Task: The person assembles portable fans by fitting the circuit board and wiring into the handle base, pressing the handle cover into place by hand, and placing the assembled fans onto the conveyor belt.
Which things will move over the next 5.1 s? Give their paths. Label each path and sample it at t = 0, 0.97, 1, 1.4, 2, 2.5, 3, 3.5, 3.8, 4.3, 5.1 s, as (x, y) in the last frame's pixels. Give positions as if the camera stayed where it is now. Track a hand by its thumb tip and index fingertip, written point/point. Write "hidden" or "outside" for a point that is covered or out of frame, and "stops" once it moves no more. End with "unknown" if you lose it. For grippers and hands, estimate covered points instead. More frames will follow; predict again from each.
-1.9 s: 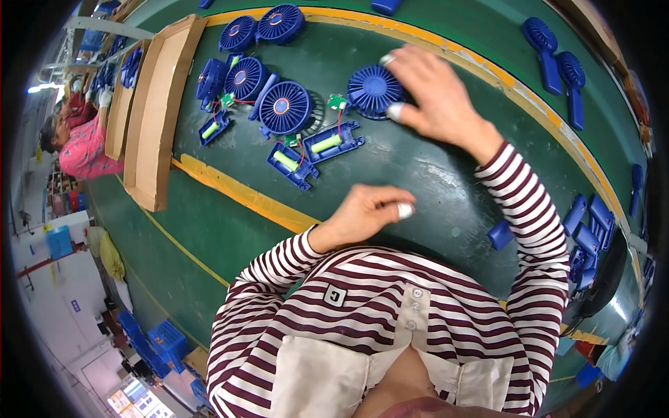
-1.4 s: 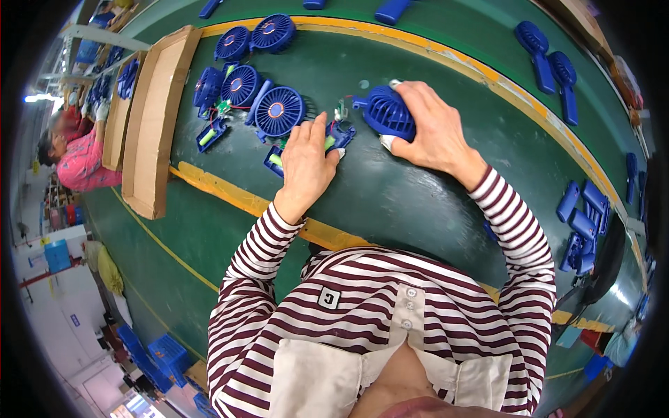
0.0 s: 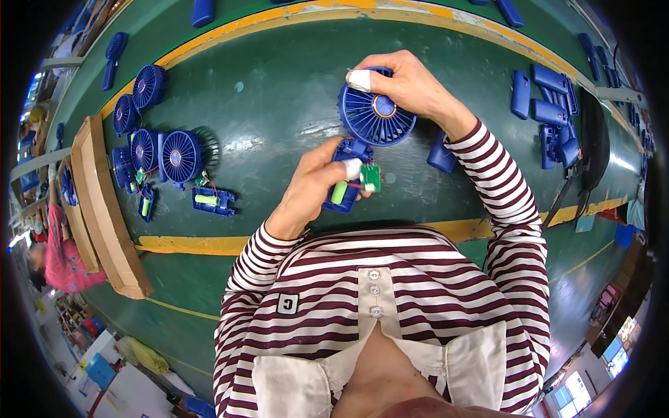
blue fan with wired handle base: (368, 125) (322, 113) (321, 113) (337, 111) (342, 106) (346, 108) stops
left hand: (354, 165)/(365, 148) (322, 132)/(336, 132) (325, 132)/(338, 134) (333, 132)/(346, 140) (331, 124)/(348, 125) (325, 110)/(354, 108) (322, 114)/(354, 110) (325, 115)/(355, 116) (333, 120)/(358, 123) (340, 118)/(354, 127) (351, 139)/(359, 137)
right hand: (352, 81)/(354, 82) (333, 147)/(323, 130) (335, 146)/(324, 128) (347, 152)/(331, 139) (361, 165)/(360, 157) (382, 117)/(374, 109) (378, 118)/(365, 115) (377, 132)/(368, 122) (381, 139)/(372, 125) (378, 140)/(370, 130) (377, 147)/(376, 140)

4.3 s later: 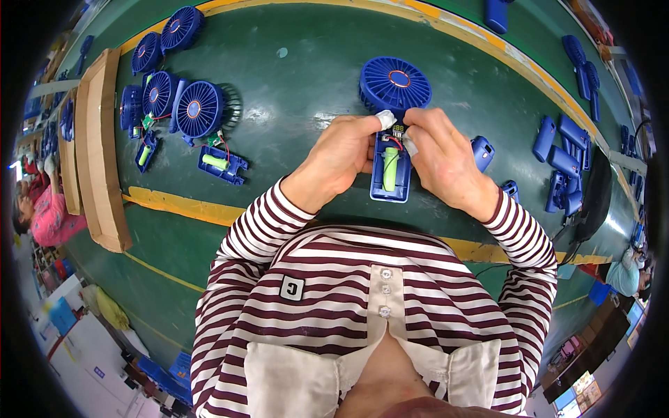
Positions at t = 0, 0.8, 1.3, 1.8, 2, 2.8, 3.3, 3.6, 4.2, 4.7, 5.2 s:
blue fan with wired handle base: (394, 108) (390, 108) (402, 108) (394, 83) (398, 87) (406, 98) (411, 116) (402, 113) (393, 120) stops
blue handle cover: (481, 154) (481, 154) (481, 154) (481, 154) (481, 154) (481, 154) (481, 154) (481, 154) (475, 160) (419, 173) (401, 169)
left hand: (384, 113)/(395, 126) (386, 137)/(393, 137) (391, 130)/(398, 135) (387, 118)/(394, 108) (381, 120)/(389, 101) (397, 136)/(403, 123) (380, 146)/(392, 137) (378, 142)/(389, 138) (394, 149)/(401, 148) (384, 126)/(403, 137) (399, 143)/(406, 145)
right hand: (415, 145)/(412, 134) (410, 152)/(412, 145) (412, 146)/(413, 138) (390, 143)/(413, 105) (390, 144)/(400, 112) (423, 167)/(444, 124) (399, 191)/(394, 169) (439, 173)/(477, 147) (468, 181)/(490, 160) (417, 196)/(435, 157) (399, 191)/(418, 152)

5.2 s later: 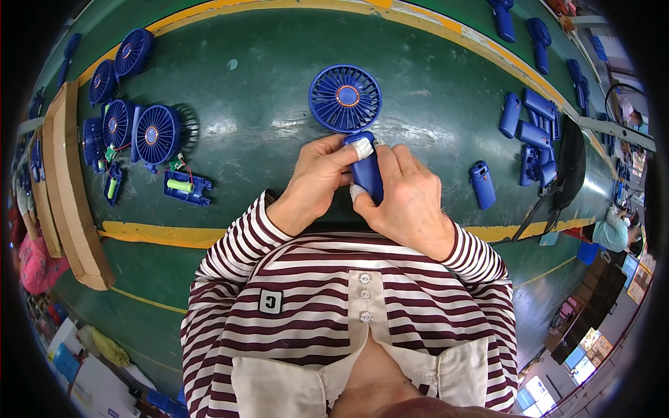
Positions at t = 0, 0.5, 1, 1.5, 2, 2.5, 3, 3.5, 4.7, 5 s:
blue fan with wired handle base: (351, 118) (350, 119) (334, 108) (334, 111) (344, 90) outside (536, 31) stops
blue handle cover: (365, 167) (364, 168) (367, 162) (365, 166) (359, 150) outside (538, 33) stops
blue fan with wired handle base: (134, 52) (134, 52) (134, 52) (134, 52) (134, 52) (134, 52) (136, 43) (207, 62) (440, 71) (445, 85)
left hand: (360, 141)/(368, 141) (362, 140)/(370, 139) (355, 134)/(365, 128) (361, 143)/(366, 130) (359, 128)/(369, 108) outside (167, 34)/(134, 23) (251, 84)/(223, 27) (352, 147)/(356, 116) (356, 137)/(361, 125)
right hand: (366, 189)/(381, 147) (367, 189)/(379, 150) (356, 172)/(372, 155) (357, 169)/(354, 161) (360, 161)/(351, 155) (355, 184)/(353, 156) (363, 167)/(358, 149) (357, 157)/(352, 135) (474, 73)/(470, 51) (480, 84)/(467, 65)

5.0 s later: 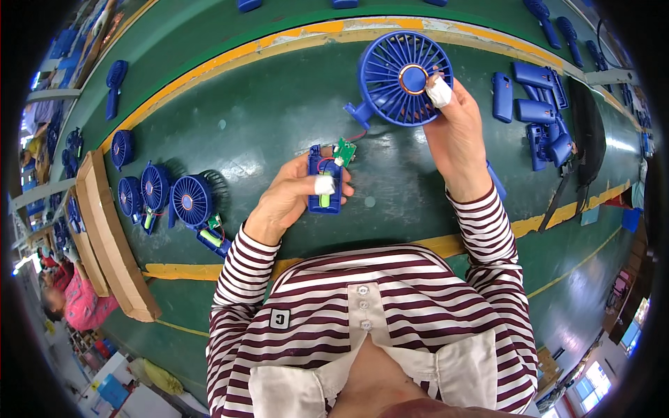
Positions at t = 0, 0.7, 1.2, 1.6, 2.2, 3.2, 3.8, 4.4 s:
blue fan with wired handle base: (389, 98) (340, 132) (302, 124) (312, 131) (329, 136) (315, 134) stops
left hand: (328, 170)/(342, 154) (346, 176)/(349, 159) (311, 142)/(323, 145) (310, 144)/(324, 144) (331, 158)/(344, 170) (309, 146)/(325, 146) (307, 140)/(337, 138) (312, 143)/(339, 143)
right hand: (432, 82)/(419, 64) (363, 100)/(355, 86) (345, 109)/(351, 83) (324, 166)/(317, 151) (337, 177)/(322, 165) (348, 168)/(338, 158) (350, 145)/(344, 145) (355, 152)/(346, 147)

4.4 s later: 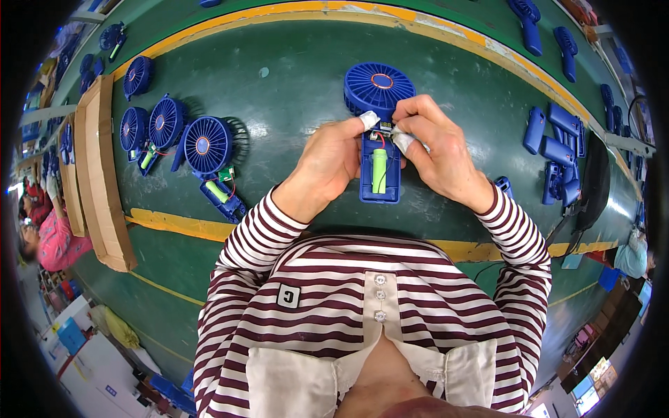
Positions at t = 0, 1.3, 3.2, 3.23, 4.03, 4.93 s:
blue handle cover: (534, 130) (534, 130) (532, 124) (530, 122) (433, 161) (393, 164)
left hand: (365, 116)/(388, 124) (374, 143)/(386, 148) (354, 131)/(365, 129) (356, 133)/(366, 132) (380, 138)/(389, 139) (394, 144)/(399, 140)
right hand: (408, 137)/(403, 130) (408, 152)/(402, 150) (519, 131)/(537, 137) (518, 130)/(536, 135) (435, 187)/(451, 146) (397, 188)/(408, 148)

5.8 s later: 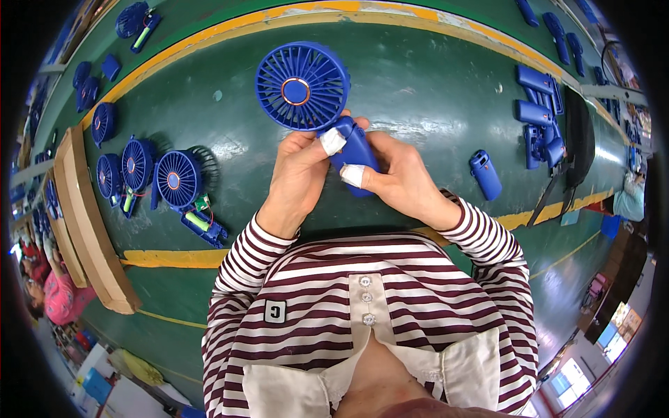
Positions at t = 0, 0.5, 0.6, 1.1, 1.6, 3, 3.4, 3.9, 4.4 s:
blue fan with wired handle base: (314, 104) (320, 106) (322, 104) (324, 93) outside outside stops
blue handle cover: (353, 157) (357, 158) (359, 158) (356, 149) outside outside stops
blue fan with wired handle base: (90, 92) (90, 92) (90, 92) (90, 92) (90, 92) (118, 72) (116, 83) (187, 84) (417, 114)
left hand: (337, 134)/(348, 115) (347, 141)/(355, 120) (351, 144)/(356, 121) (349, 139)/(353, 113) outside (127, 81)/(125, 53) (119, 105)/(122, 66) (193, 68)/(213, 73) (330, 151)/(330, 116)
right hand: (346, 173)/(358, 152) (343, 171)/(349, 147) (343, 171)/(350, 144) (344, 160)/(345, 145) (344, 166)/(346, 143) (357, 157)/(356, 144) (355, 155)/(353, 142) (327, 162)/(338, 112) (422, 131)/(447, 94)

